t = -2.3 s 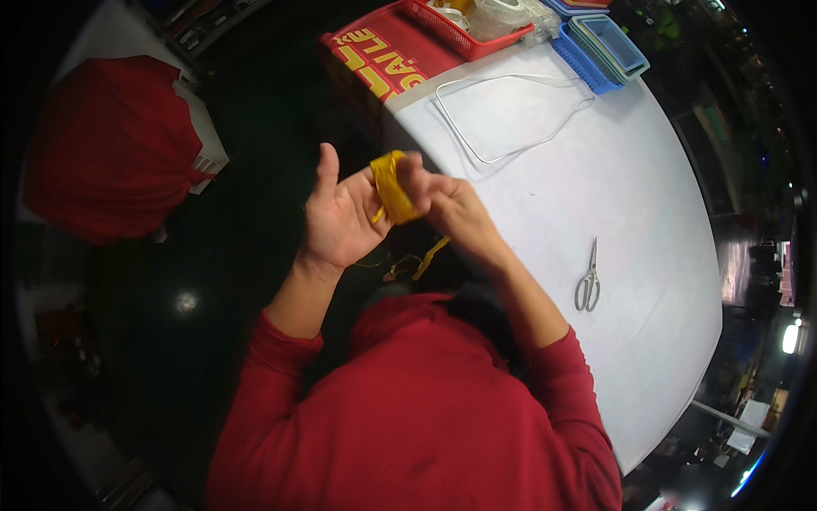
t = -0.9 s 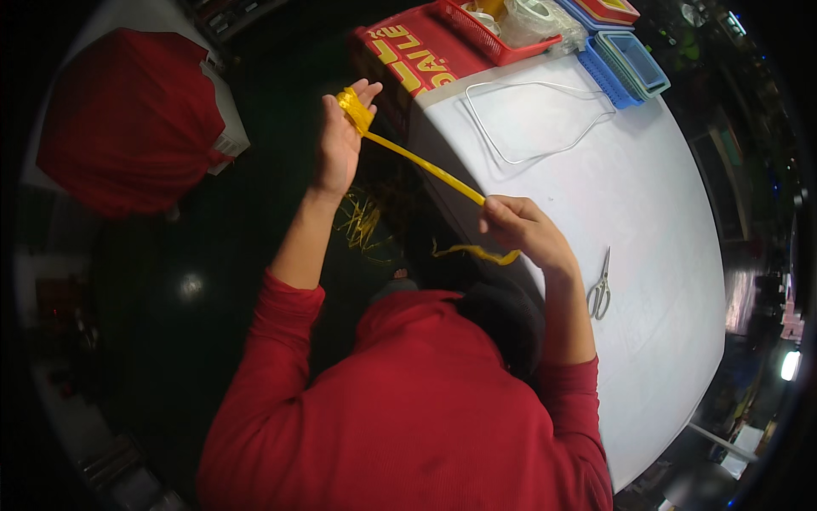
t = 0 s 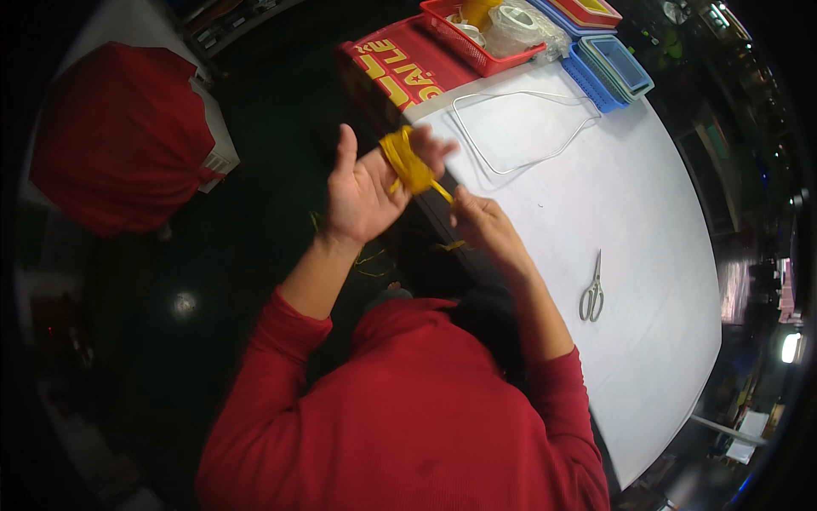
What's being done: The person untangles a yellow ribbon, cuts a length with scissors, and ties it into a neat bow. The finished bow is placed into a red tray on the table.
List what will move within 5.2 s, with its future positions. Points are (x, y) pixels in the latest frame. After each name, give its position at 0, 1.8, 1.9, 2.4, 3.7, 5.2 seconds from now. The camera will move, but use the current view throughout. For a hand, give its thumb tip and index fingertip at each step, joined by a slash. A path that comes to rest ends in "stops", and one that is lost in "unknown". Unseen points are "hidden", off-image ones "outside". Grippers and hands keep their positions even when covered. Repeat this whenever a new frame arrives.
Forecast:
yellow ribbon: (406, 161) (416, 176) (423, 213) (434, 195) (412, 176) (404, 191)
left hand: (350, 135)/(420, 149) (430, 171)/(432, 189) (371, 160)/(439, 220) (372, 140)/(453, 182) (375, 153)/(429, 159) (357, 147)/(430, 180)
right hand: (457, 187)/(453, 225) (467, 186)/(456, 231) (470, 172)/(460, 216) (454, 180)/(449, 219) (443, 218)/(447, 248) (437, 192)/(434, 225)

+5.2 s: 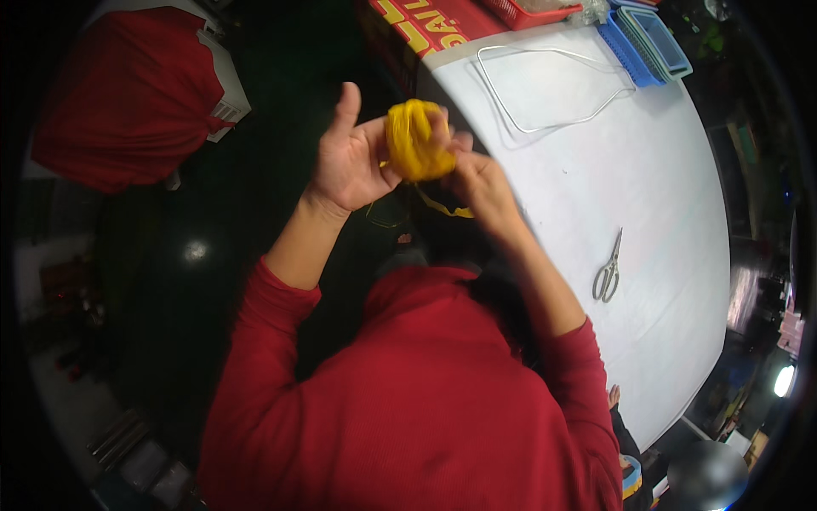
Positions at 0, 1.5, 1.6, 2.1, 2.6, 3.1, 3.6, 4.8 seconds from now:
yellow ribbon: (412, 141) (558, 156) (562, 227) (619, 297) (630, 328) (597, 365) (578, 374) (575, 358)
left hand: (358, 88)/(442, 129) (533, 123)/(552, 166) (561, 201)/(540, 235) (621, 314)/(597, 301) (628, 346)/(622, 317) (615, 359)/(592, 347) (600, 378)/(563, 375) (603, 338)/(582, 358)
right hand: (450, 144)/(445, 180) (546, 236)/(514, 252) (571, 243)/(541, 257) (613, 316)/(592, 320) (617, 351)/(592, 352) (620, 365)/(594, 363) (609, 356)/(584, 354) (615, 333)/(593, 336)

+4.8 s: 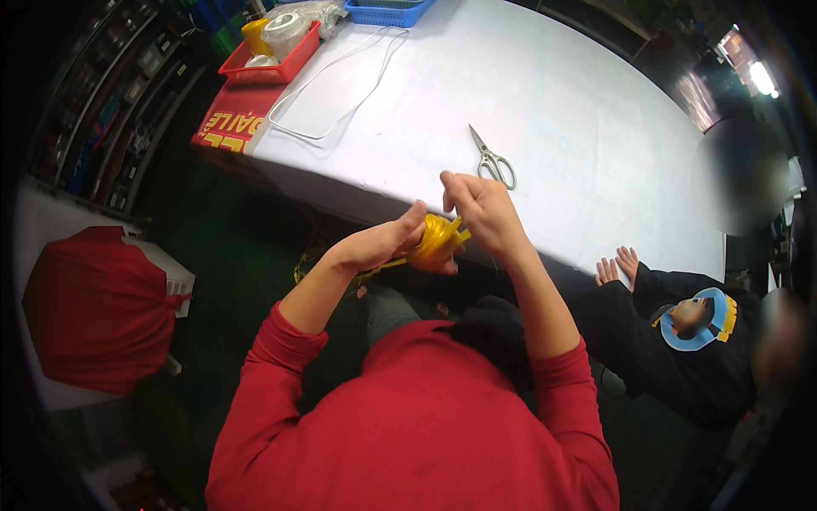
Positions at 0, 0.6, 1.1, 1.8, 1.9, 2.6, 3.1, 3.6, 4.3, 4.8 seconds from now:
yellow ribbon: (435, 243) (424, 251) (415, 199) (428, 192) (442, 208) (434, 195) (436, 187) (453, 247) (449, 262) (434, 225)
left hand: (411, 193)/(457, 239) (395, 198)/(442, 253) (374, 173)/(435, 182) (395, 160)/(441, 174) (418, 177)/(453, 196) (412, 178)/(449, 177) (372, 155)/(449, 156) (427, 214)/(470, 244) (405, 209)/(468, 261) (415, 217)/(450, 214)
right hand: (446, 181)/(448, 210) (441, 176)/(447, 206) (433, 205)/(443, 222) (455, 203)/(467, 221) (465, 184)/(476, 203) (464, 234)/(479, 240) (463, 199)/(458, 231) (458, 207)/(473, 219) (452, 191)/(459, 218) (445, 220)/(458, 234)

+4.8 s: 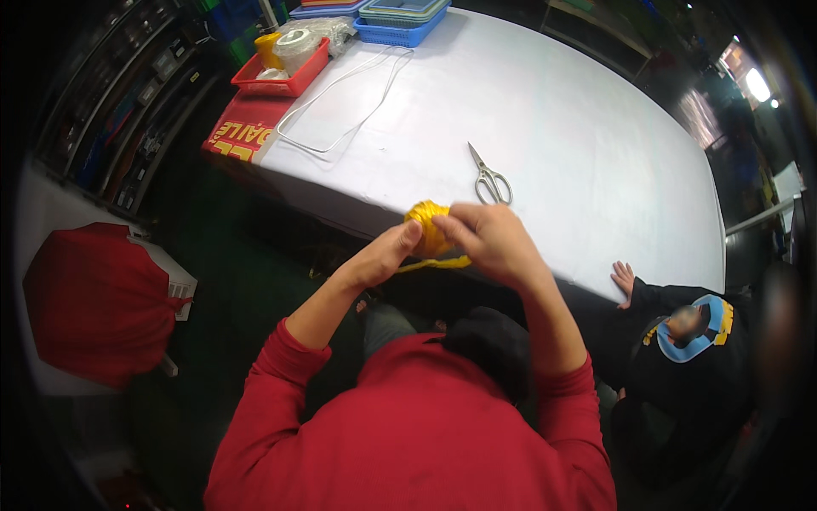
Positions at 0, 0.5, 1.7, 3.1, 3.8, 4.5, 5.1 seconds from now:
yellow ribbon: (428, 227) (360, 156) (320, 219) (313, 165) (248, 113) (305, 258) (291, 186)
left hand: (409, 217)/(444, 220) (297, 145)/(368, 131) (246, 177)/(320, 199) (238, 147)/(321, 134) (208, 104)/(276, 90) (225, 205)/(313, 260) (280, 193)/(313, 163)
right hand: (437, 221)/(450, 237) (443, 230)/(442, 253) (373, 209)/(366, 248) (356, 202)/(356, 234) (391, 236)/(409, 241) (384, 140)/(383, 152) (343, 316)/(363, 317)

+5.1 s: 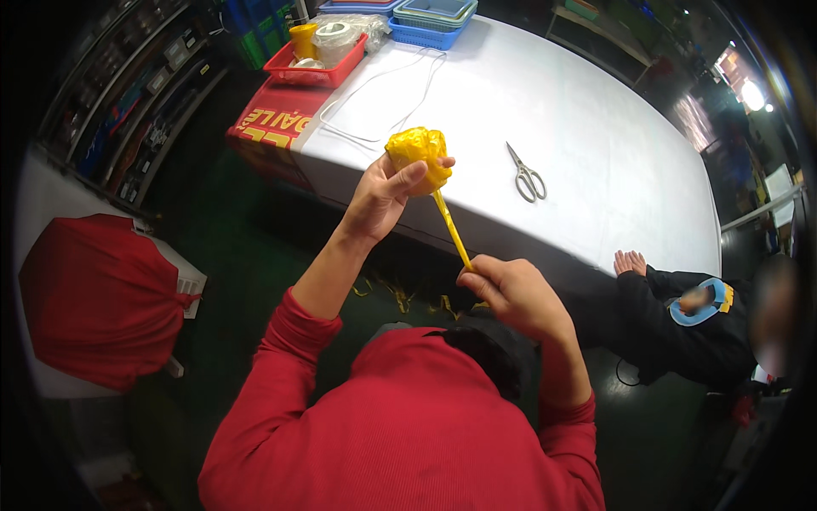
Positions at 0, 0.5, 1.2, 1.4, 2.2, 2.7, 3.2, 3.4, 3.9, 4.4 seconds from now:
yellow ribbon: (419, 157) (437, 198) (430, 192) (435, 199) (462, 212) (466, 301) (419, 190) (444, 172) (474, 234) (418, 176)
left hand: (419, 161)/(431, 141) (436, 208)/(446, 212) (411, 194)/(427, 204) (431, 204)/(445, 206) (446, 196)/(460, 198) (454, 308)/(454, 314) (401, 178)/(434, 165) (431, 155)/(455, 143) (474, 226)/(494, 238) (433, 190)/(445, 180)
right hand: (466, 280)/(476, 283) (460, 206)/(462, 203) (456, 206)/(456, 208) (458, 210)/(457, 211) (479, 211)/(473, 204) (609, 172)/(604, 187) (526, 240)/(522, 254) (516, 263)/(509, 278) (518, 179)/(514, 189) (450, 242)/(458, 251)

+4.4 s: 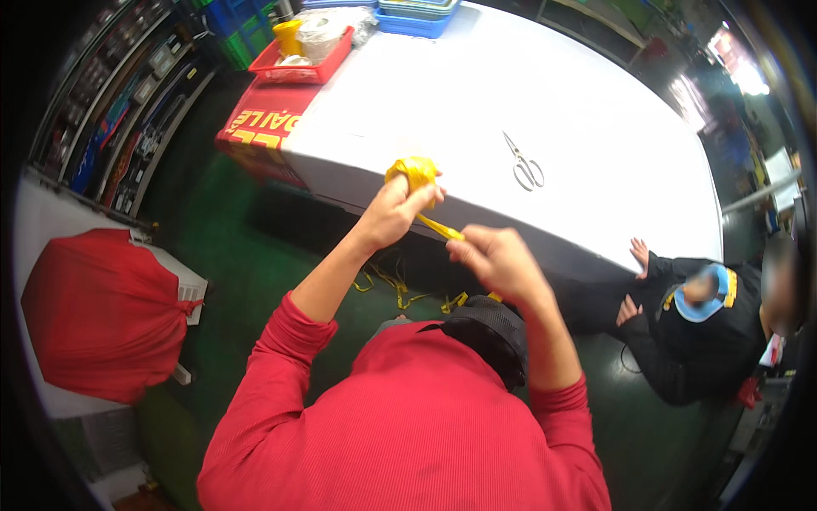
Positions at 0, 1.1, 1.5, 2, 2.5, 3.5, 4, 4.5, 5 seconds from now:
yellow ribbon: (414, 176) (442, 215) (449, 206) (474, 214) (417, 183) (461, 213) (440, 178) (442, 164) (480, 276)
left hand: (431, 190)/(442, 178) (453, 218)/(461, 222) (449, 202)/(451, 204) (467, 203)/(480, 206) (396, 150)/(406, 156) (467, 229)/(474, 238) (456, 192)/(464, 179) (460, 188)/(458, 177) (459, 251)/(476, 263)
right hand: (451, 244)/(459, 252) (454, 250)/(471, 247) (486, 240)/(489, 244) (488, 231)/(488, 227) (493, 258)/(484, 258) (473, 233)/(484, 240) (458, 249)/(455, 261) (504, 263)/(503, 267) (514, 247)/(503, 261)

